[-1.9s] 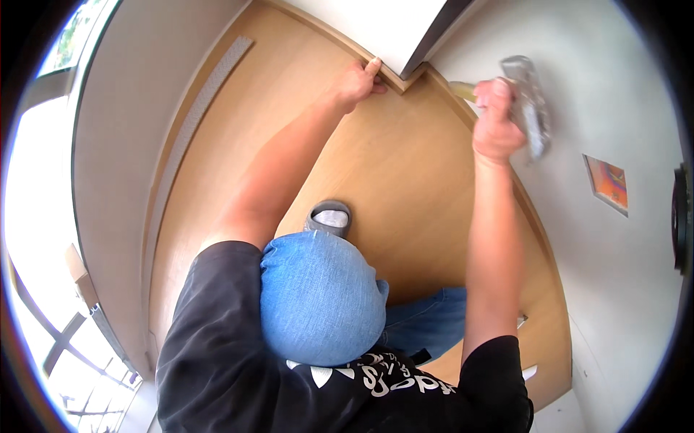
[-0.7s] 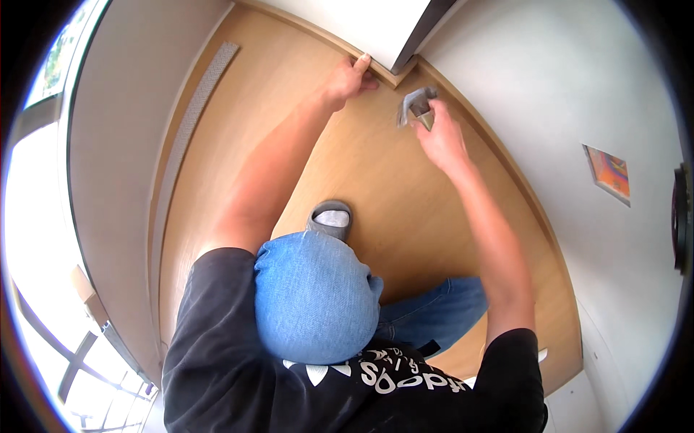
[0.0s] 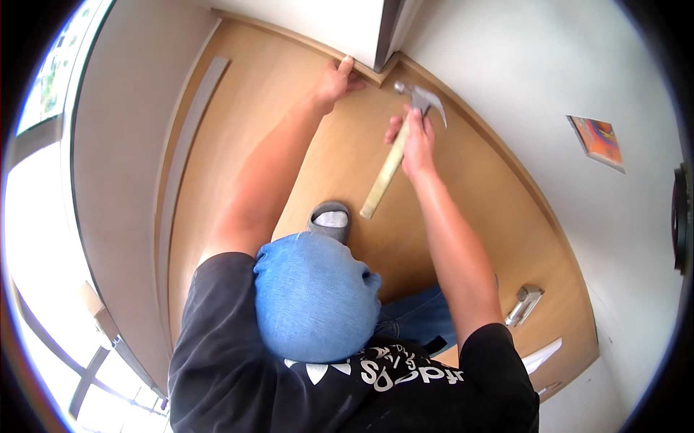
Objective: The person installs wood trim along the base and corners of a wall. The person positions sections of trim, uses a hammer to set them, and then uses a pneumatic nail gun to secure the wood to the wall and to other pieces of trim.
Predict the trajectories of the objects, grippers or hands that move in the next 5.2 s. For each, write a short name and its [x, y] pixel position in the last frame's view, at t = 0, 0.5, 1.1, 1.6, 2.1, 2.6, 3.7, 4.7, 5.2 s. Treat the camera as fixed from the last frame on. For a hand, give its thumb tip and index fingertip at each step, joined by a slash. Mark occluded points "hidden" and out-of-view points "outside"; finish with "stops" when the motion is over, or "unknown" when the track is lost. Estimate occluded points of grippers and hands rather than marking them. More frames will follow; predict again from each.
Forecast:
claw hammer with yellow-green handle: [398, 148] [427, 193] stops
silver pneumatic nail gun: [525, 304] [525, 304] [506, 283] [453, 161] [414, 125] [419, 129] stops
left hand: [350, 56]/[351, 65] [340, 56]/[347, 68] [340, 49]/[348, 63] [343, 56]/[355, 73] [343, 63]/[359, 78] stops
right hand: [415, 110]/[403, 111] [448, 199]/[448, 206] [515, 294]/[529, 292] [468, 171]/[458, 148] [418, 134]/[413, 115] [423, 137]/[417, 117] stops

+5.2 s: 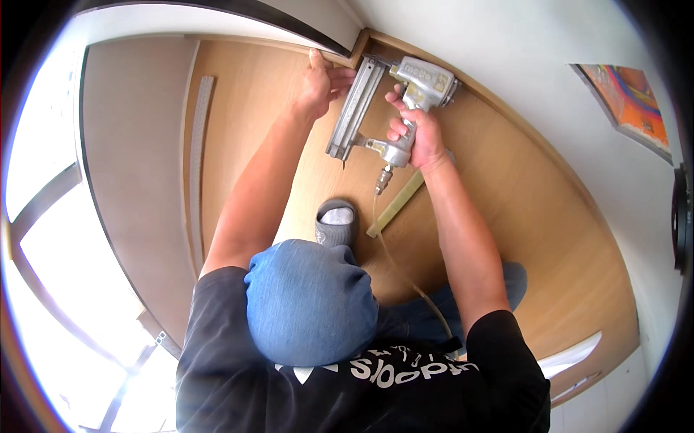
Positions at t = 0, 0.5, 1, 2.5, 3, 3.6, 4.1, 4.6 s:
silver pneumatic nail gun: [393, 109] [395, 120] [371, 128] [372, 121] [370, 119] [366, 115] [368, 107] [379, 96]
left hand: [314, 51]/[339, 65] [296, 44]/[321, 54] [333, 45]/[360, 67] [324, 28]/[352, 48] [343, 49]/[341, 56] [354, 45]/[340, 57] [240, 152]/[235, 150] [283, 198]/[283, 194]
right hand: [407, 113]/[397, 91] [415, 118]/[402, 99] [371, 172]/[363, 121] [369, 155]/[361, 112] [359, 147]/[364, 107] [353, 146]/[362, 103] [355, 132]/[359, 87] [369, 119]/[362, 78]

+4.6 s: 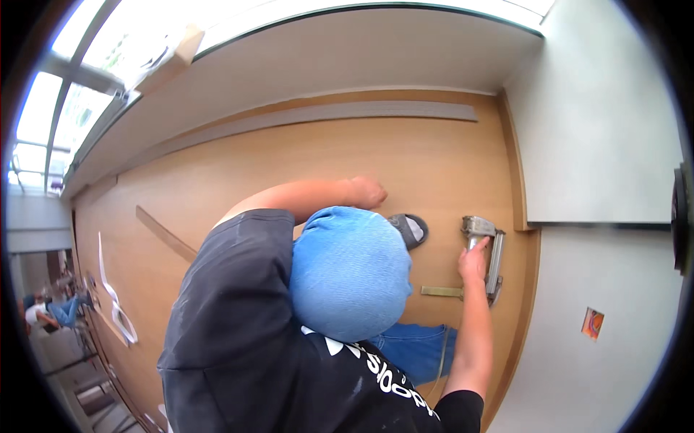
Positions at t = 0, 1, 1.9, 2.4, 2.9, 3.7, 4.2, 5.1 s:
silver pneumatic nail gun: [484, 251] [484, 318] [482, 314] [486, 309] [486, 305] [484, 307] [487, 314] [483, 315]
long wood trim strip with grey backing: [249, 124] [249, 124] [343, 72] [361, 55] [356, 60] [324, 80] [318, 87] [279, 104]
left hand: [380, 205]/[377, 200] [219, 237]/[220, 227] [335, 115]/[335, 98] [362, 86]/[355, 86] [368, 85]/[360, 84] [312, 93]/[306, 86] [310, 91]/[303, 87] [274, 98]/[277, 102]
right hand: [465, 249]/[490, 236] [474, 309]/[494, 316] [473, 315]/[488, 329] [474, 312]/[490, 328] [475, 311]/[492, 325] [472, 311]/[490, 325] [475, 316]/[491, 331] [475, 316]/[492, 329]

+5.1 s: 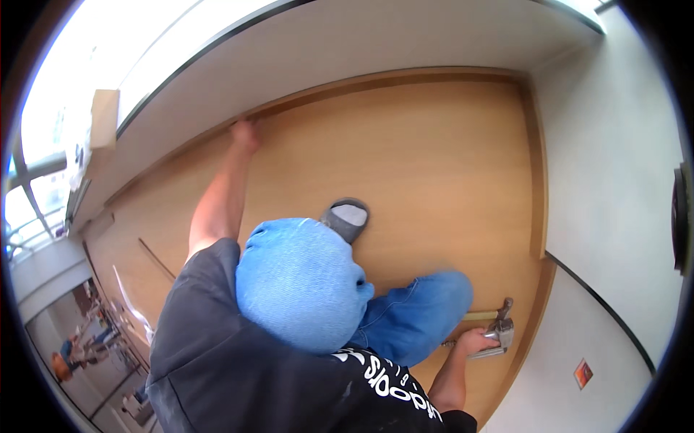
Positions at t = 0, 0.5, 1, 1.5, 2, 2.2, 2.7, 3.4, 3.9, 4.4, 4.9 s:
claw hammer with yellow-green handle: [479, 316] [479, 316] [479, 316] [479, 316] [479, 316] [479, 316] [489, 320] [594, 94] [574, 131] [472, 222] [473, 215]
silver pneumatic nail gun: [491, 340] [493, 339] [494, 348] [488, 357] [507, 344] [501, 338] [510, 331] [510, 331] [510, 331] [510, 331] [494, 339]
long wood trim strip with grey backing: [249, 117] [294, 95] [282, 95] stops
left hand: [241, 113]/[247, 113] [321, 88]/[327, 90] [333, 156]/[342, 147] [391, 261]/[394, 253] [442, 250]/[445, 239] [441, 199]/[441, 194] [501, 106]/[528, 98] [503, 116]/[531, 108] [500, 109]/[526, 105] [496, 104]/[530, 102] [506, 105]/[531, 98]
right hand: [486, 329]/[501, 341] [487, 324]/[502, 336] [485, 321]/[498, 334] [485, 320]/[499, 332] [497, 324]/[512, 333] [490, 319]/[501, 328] [478, 318]/[484, 319] [580, 107]/[579, 107] [540, 133]/[551, 131] [450, 221]/[463, 216] [478, 331]/[486, 342]

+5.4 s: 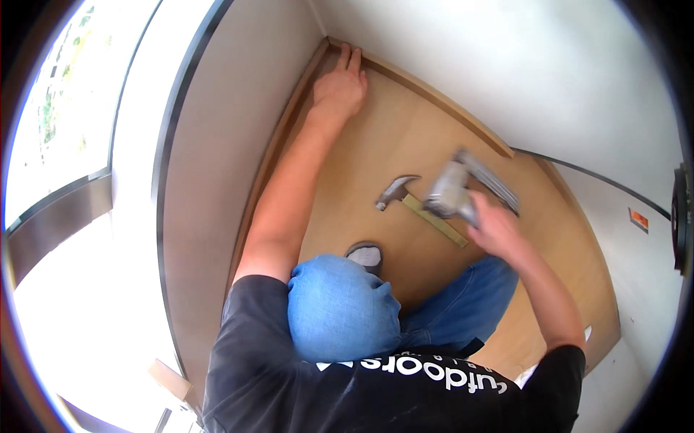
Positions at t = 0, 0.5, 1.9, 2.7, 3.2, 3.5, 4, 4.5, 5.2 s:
silver pneumatic nail gun: [471, 192] [392, 111] [400, 113] [399, 113] [400, 114] [404, 142] [513, 259] [510, 253] [517, 260]
left hand: [360, 71]/[355, 48] [362, 77]/[360, 54] [369, 74]/[363, 51] [368, 76]/[360, 50] [371, 78]/[362, 51] [371, 81]/[363, 52] [386, 86]/[361, 56] [389, 91]/[377, 75] [481, 131]/[476, 142]
right hand: [472, 226]/[474, 197] [385, 148]/[384, 107] [386, 142]/[390, 106] [389, 139]/[389, 104] [391, 135]/[390, 116] [402, 171]/[398, 129] [497, 286]/[519, 256] [491, 275]/[515, 248] [491, 277]/[511, 254]

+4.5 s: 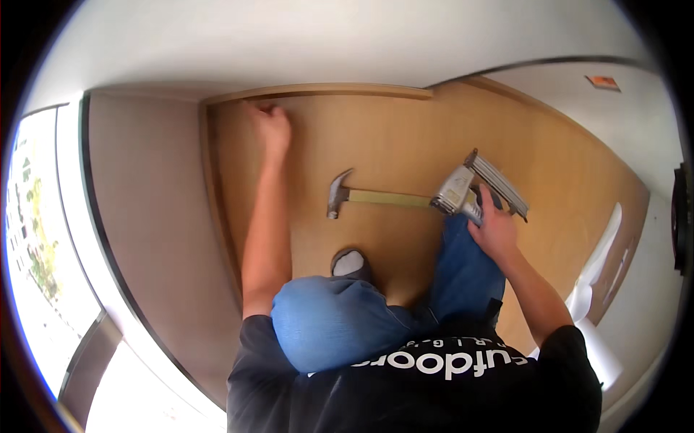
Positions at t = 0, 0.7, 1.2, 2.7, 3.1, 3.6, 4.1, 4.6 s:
silver pneumatic nail gun: [478, 193] [484, 194] [435, 148] [426, 142] [492, 184] [494, 184] [495, 186] [491, 176]
left hand: [277, 108]/[261, 99] [385, 88]/[390, 100] [392, 87]/[398, 102] [394, 80]/[401, 96] [395, 98]/[383, 105] [389, 93]/[379, 105] [308, 167]/[297, 158] [305, 243]/[291, 228]
right hand: [476, 220]/[485, 183] [476, 223]/[485, 190] [439, 171]/[427, 144] [432, 165]/[421, 133] [488, 215]/[497, 176] [487, 215]/[499, 177] [490, 208]/[494, 182] [488, 197]/[491, 170]

